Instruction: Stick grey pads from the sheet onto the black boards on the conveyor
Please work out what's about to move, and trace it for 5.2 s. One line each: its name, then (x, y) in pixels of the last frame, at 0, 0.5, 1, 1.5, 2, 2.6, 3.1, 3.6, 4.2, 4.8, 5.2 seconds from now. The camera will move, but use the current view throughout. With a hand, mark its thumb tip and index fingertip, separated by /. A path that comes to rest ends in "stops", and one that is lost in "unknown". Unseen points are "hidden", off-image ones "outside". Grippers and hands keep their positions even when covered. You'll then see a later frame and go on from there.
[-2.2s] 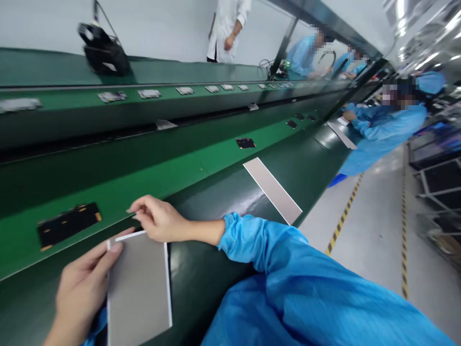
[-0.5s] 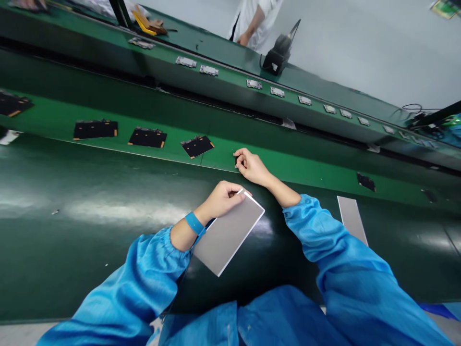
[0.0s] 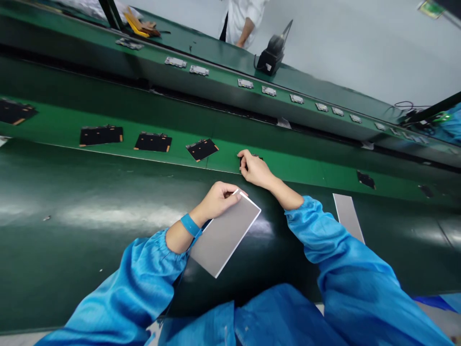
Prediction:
grey pad sheet with white backing: (225, 233) (225, 233) (225, 232) (225, 231) (229, 222) (230, 222) (228, 224) (228, 223) (226, 221) (208, 219) (206, 212)
left hand: (244, 198)/(247, 201) (244, 198)/(244, 203) (245, 199)/(244, 203) (245, 199)/(247, 202) (244, 187)/(241, 196) (245, 187)/(239, 197) (245, 188)/(238, 199) (244, 188)/(235, 199) (239, 185)/(233, 195) (218, 183)/(214, 193) (218, 183)/(210, 182)
right hand: (244, 168)/(239, 158) (213, 158)/(214, 161) (222, 162)/(220, 165) (231, 165)/(230, 167) (240, 165)/(243, 168) (244, 174)/(247, 177) (210, 159)/(209, 162) (219, 160)/(215, 163) (225, 162)/(229, 158) (219, 181)/(218, 181) (220, 181)/(220, 176)

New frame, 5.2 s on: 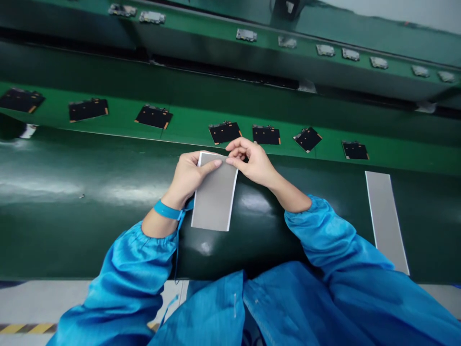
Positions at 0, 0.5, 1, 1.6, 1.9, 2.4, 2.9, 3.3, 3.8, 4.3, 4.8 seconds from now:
grey pad sheet with white backing: (215, 191) (208, 190) (207, 191) (207, 195) stops
right hand: (228, 159)/(228, 153) (231, 160)/(230, 161) (229, 157)/(230, 163) (230, 161)/(221, 156) (230, 160)/(221, 155) (267, 145)/(260, 141) (277, 138)/(271, 136) (280, 137)/(275, 134) (288, 140)/(283, 136) (270, 131)/(273, 126) (241, 134)/(242, 134)

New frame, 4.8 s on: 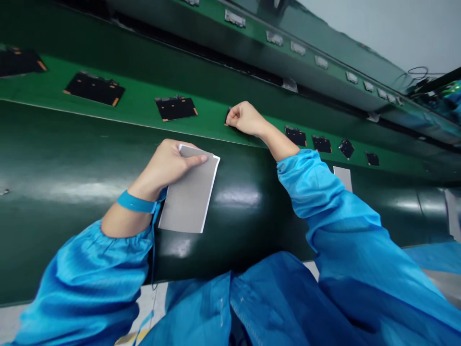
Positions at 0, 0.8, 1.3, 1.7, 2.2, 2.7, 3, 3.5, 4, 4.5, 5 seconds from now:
small grey pad: hidden hidden hidden hidden (208, 145) (229, 108) (231, 115) hidden hidden hidden hidden
right hand: (226, 125)/(228, 126) (243, 128)/(242, 129) (247, 128)/(252, 123) (216, 156)/(217, 159) (213, 154)/(210, 150) (223, 125)/(224, 116) (232, 132)/(231, 122) (240, 135)/(239, 126) (251, 137)/(250, 124) (257, 136)/(258, 122) (214, 123)/(220, 126)

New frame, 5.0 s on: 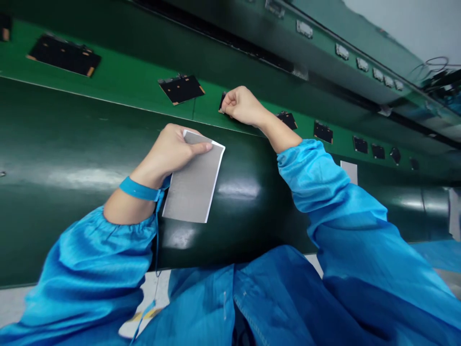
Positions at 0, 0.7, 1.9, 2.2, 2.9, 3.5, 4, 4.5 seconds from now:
right hand: (219, 110)/(225, 114) (234, 117)/(240, 117) (250, 118)/(254, 118) (231, 120)/(234, 119) (244, 125)/(249, 126) (258, 124)/(255, 128) (265, 128)/(267, 125) (276, 129)/(277, 128)

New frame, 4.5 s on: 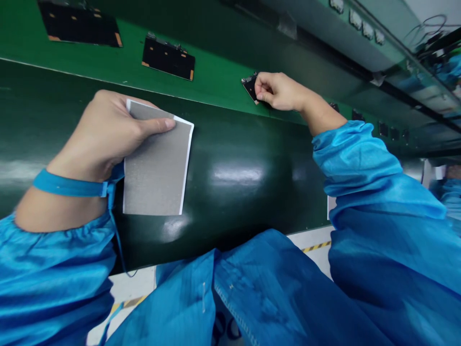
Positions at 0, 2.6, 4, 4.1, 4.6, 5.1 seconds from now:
grey pad sheet with white backing: (157, 160) hidden (197, 182) (201, 182) stops
small grey pad: hidden hidden (205, 122) (209, 125) (211, 133) (208, 136)
right hand: (256, 101)/(259, 101) (287, 112)/(297, 104) (204, 134)/(209, 130) (205, 127)/(213, 130) (201, 134)/(215, 137) (205, 128)/(213, 136)

